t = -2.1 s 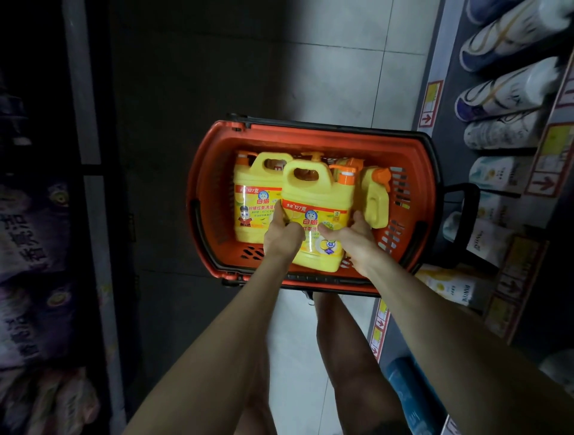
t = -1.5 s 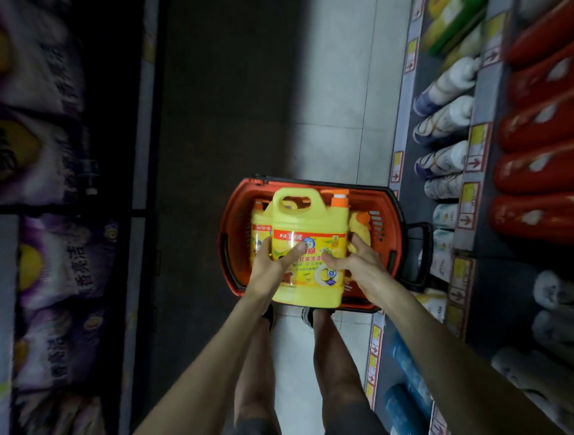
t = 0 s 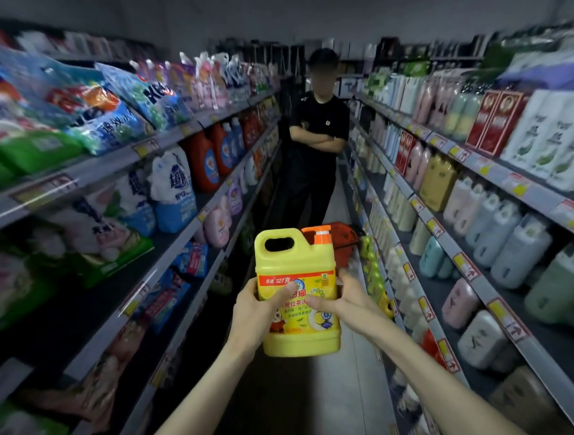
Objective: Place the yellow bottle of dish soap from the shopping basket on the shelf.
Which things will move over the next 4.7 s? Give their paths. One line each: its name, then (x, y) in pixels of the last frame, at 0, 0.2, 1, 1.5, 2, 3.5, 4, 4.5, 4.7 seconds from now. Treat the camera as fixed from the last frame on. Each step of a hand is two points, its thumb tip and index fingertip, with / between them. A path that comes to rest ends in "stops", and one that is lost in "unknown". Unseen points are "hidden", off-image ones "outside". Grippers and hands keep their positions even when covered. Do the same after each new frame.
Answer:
large yellow dish soap jug with orange pump: (298, 292) (295, 270) outside hidden hidden hidden hidden hidden hidden
left hand: (296, 286)/(280, 278) (291, 268)/(271, 256) outside unknown
right hand: (303, 302)/(317, 276) (299, 283)/(310, 251) outside unknown

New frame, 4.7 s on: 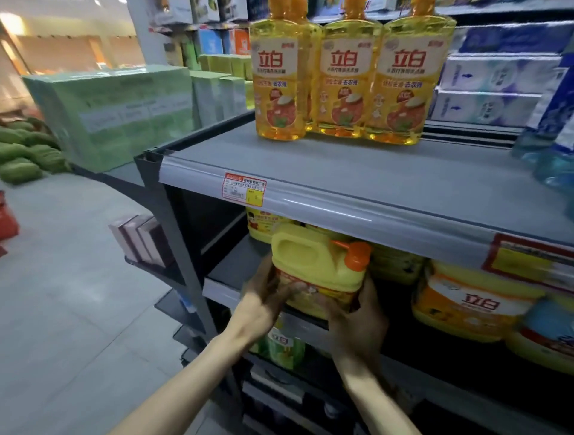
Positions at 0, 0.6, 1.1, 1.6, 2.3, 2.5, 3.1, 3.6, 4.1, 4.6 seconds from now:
large yellow dish soap jug with orange pump: (317, 272) (312, 268) (312, 260) (314, 246) (320, 243) (321, 240) (323, 240) (320, 237) (320, 237) hidden
left hand: (298, 281)/(285, 252) (289, 283)/(283, 252) (289, 289)/(283, 245) (295, 258)/(286, 224) (307, 258)/(302, 229) (308, 257)/(302, 227) (311, 265)/(300, 230) (306, 302)/(311, 289) outside outside
right hand: (315, 291)/(356, 264) (315, 320)/(352, 288) (313, 313)/(349, 273) (316, 283)/(353, 246) (313, 278)/(352, 244) (318, 274)/(357, 242) (319, 281)/(348, 243) (340, 315)/(361, 297) outside outside

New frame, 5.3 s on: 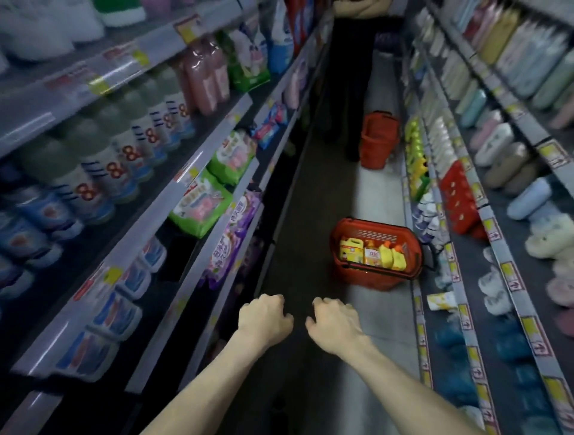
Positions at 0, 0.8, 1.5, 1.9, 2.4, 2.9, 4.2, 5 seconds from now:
large yellow dish soap jug with orange pump: (352, 251) (352, 251) (352, 251) (352, 251) (352, 251) (352, 251) (351, 250) (358, 241)
left hand: (288, 313)/(281, 302) (360, 244)/(352, 242) (362, 219)/(357, 223) (351, 213)/(347, 217) (352, 232)/(350, 235) (349, 250)/(344, 251) (351, 251)/(341, 252) (360, 239)/(349, 240)
right hand: (309, 316)/(317, 307) (377, 248)/(383, 250) (371, 215)/(374, 218) (367, 213)/(370, 216) (367, 233)/(370, 235) (363, 252)/(364, 253) (361, 254)/(359, 257) (368, 243)/(368, 249)

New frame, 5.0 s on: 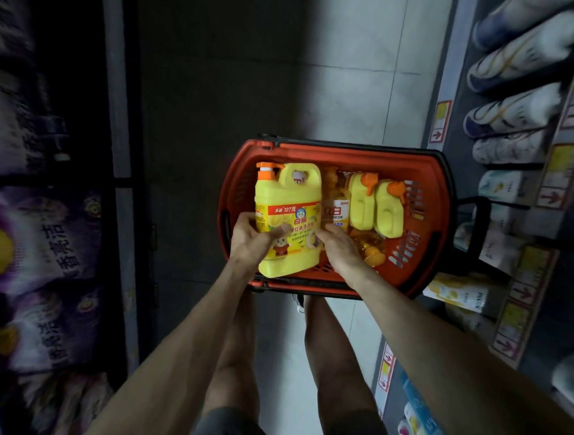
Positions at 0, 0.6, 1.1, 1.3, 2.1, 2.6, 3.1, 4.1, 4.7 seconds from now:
left hand: (290, 229)/(265, 219) (249, 255)/(240, 219) unknown

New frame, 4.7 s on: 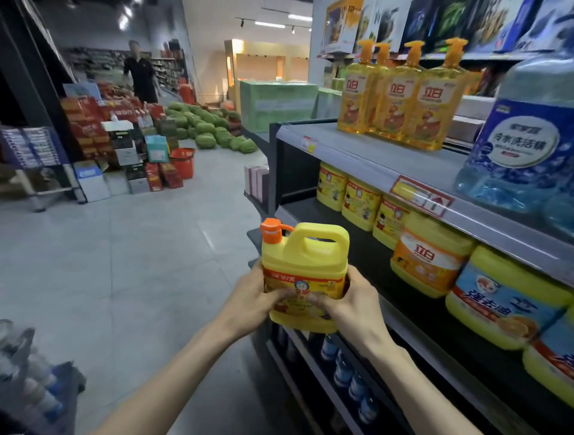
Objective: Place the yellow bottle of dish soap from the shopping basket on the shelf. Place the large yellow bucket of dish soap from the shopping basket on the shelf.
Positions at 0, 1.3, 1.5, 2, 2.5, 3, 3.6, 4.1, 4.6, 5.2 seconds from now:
large yellow dish soap jug with orange pump: (305, 277) (314, 201) (317, 199) (320, 199) (321, 198) (324, 195) stops
left hand: (291, 289)/(283, 265) (296, 192)/(293, 179) (299, 190)/(297, 175) (298, 190)/(300, 174) (292, 201)/(298, 180) (302, 192)/(305, 176) (296, 196)/(304, 180) (295, 202)/(308, 186) (296, 222)/(311, 217) (348, 340)/(357, 342)
right hand: (305, 292)/(324, 264) (306, 199)/(329, 196) (307, 197)/(331, 192) (307, 194)/(332, 193) (310, 200)/(324, 204) (317, 197)/(328, 198) (315, 197)/(327, 193) (304, 208)/(325, 205) (303, 229)/(325, 228) (353, 351)/(371, 368)

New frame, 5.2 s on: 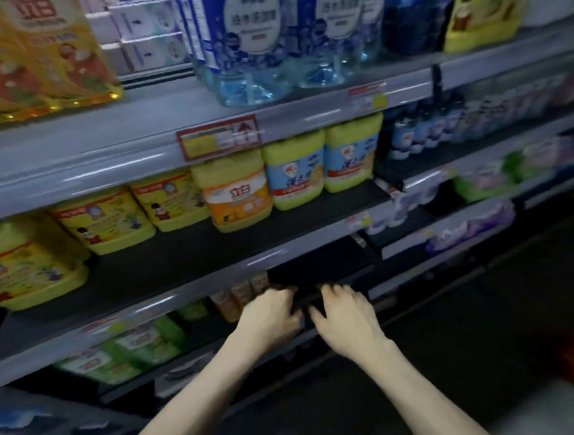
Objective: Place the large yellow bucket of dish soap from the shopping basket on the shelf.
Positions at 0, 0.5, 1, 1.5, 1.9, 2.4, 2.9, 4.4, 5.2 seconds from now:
left hand: (302, 307)/(299, 299) (409, 295)/(407, 288) (495, 295)/(484, 292) outside outside outside outside outside outside
right hand: (311, 306)/(322, 295) (428, 299)/(440, 295) (520, 309)/(531, 321) outside outside outside outside outside outside

